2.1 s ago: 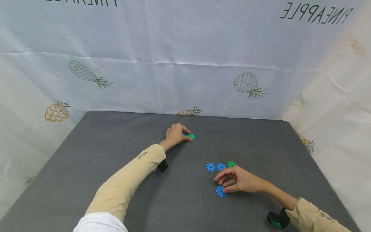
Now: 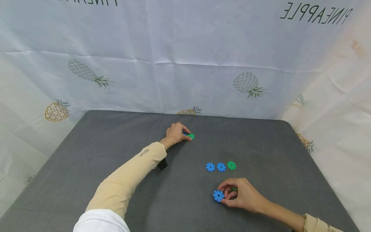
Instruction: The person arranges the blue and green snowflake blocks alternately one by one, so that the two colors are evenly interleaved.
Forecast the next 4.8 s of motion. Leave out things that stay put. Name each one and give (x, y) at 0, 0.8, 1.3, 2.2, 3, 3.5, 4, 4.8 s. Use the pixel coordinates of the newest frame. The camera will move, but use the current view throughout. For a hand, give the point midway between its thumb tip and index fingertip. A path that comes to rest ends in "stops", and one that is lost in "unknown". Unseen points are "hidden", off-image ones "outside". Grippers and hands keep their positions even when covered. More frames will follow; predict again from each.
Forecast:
blue snowflake block: (219, 196) (219, 161) (214, 148) (201, 137) stops
right hand: (220, 199) (221, 165) (215, 150) (203, 138) (201, 137) (199, 137) (199, 138) (207, 137)

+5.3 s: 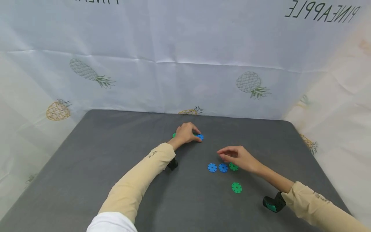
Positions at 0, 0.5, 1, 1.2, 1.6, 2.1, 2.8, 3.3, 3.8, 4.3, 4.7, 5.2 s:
green snowflake block: (237, 188) (237, 188) (237, 190) (238, 193) (238, 193) (238, 193) (238, 194) (238, 192) (235, 179) (230, 172) (228, 160) (223, 148)
right hand: (221, 157) (238, 178) (239, 192) (239, 194) (240, 196) (239, 195) (239, 197) (237, 194) (235, 181) (232, 172) (229, 161) (224, 148)

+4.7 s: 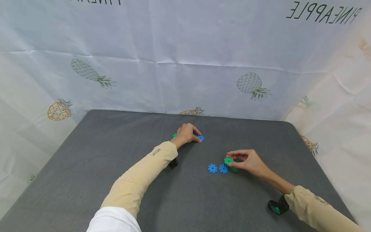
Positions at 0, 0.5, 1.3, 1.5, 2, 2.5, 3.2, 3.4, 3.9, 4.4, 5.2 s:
green snowflake block: (229, 161) (223, 148) (212, 139) (211, 139) (210, 139) stops
left hand: (201, 139) (202, 139) (202, 139) (202, 139) (202, 139) (202, 138) (202, 138) (202, 139) (203, 138) (206, 138) (210, 139)
right hand: (230, 162) (224, 149) (213, 138) (211, 138) (210, 138) (211, 139) (210, 138) (210, 138) (210, 138) (216, 138) (227, 158)

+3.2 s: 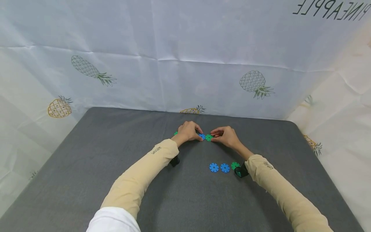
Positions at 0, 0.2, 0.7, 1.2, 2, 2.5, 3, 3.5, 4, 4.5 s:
blue snowflake block: (214, 168) (214, 168) (214, 168) (214, 168) (214, 168) (214, 168) (213, 171) (213, 183) (215, 193) (215, 193)
left hand: (203, 137) (204, 138) (205, 137) (207, 137) (212, 138) stops
right hand: (211, 137) (211, 137) (211, 137) (218, 137) (229, 158) (217, 166) (208, 170) (207, 178) (210, 183) (218, 193)

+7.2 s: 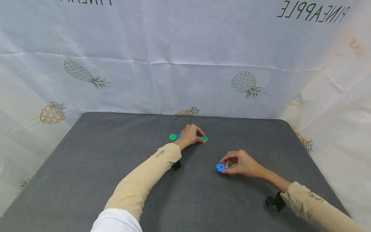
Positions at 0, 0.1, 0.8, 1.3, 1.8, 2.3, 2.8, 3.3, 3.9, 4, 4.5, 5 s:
blue snowflake block: (221, 167) (221, 166) (221, 148) (220, 143) (216, 140) (213, 139) stops
right hand: (222, 170) (223, 168) (223, 150) (222, 145) (217, 141) (214, 140) (213, 140) (213, 140) (214, 140) (214, 140) (220, 140) (232, 151)

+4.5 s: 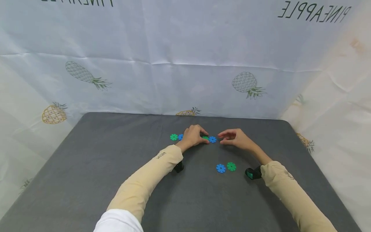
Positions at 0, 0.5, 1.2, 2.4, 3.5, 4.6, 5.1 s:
green snowflake block: (231, 166) (231, 166) (231, 166) (232, 167) (232, 165) (233, 153) (231, 143)
right hand: (221, 141) (232, 151) (236, 167) (234, 169) (233, 167) (235, 155) (232, 145)

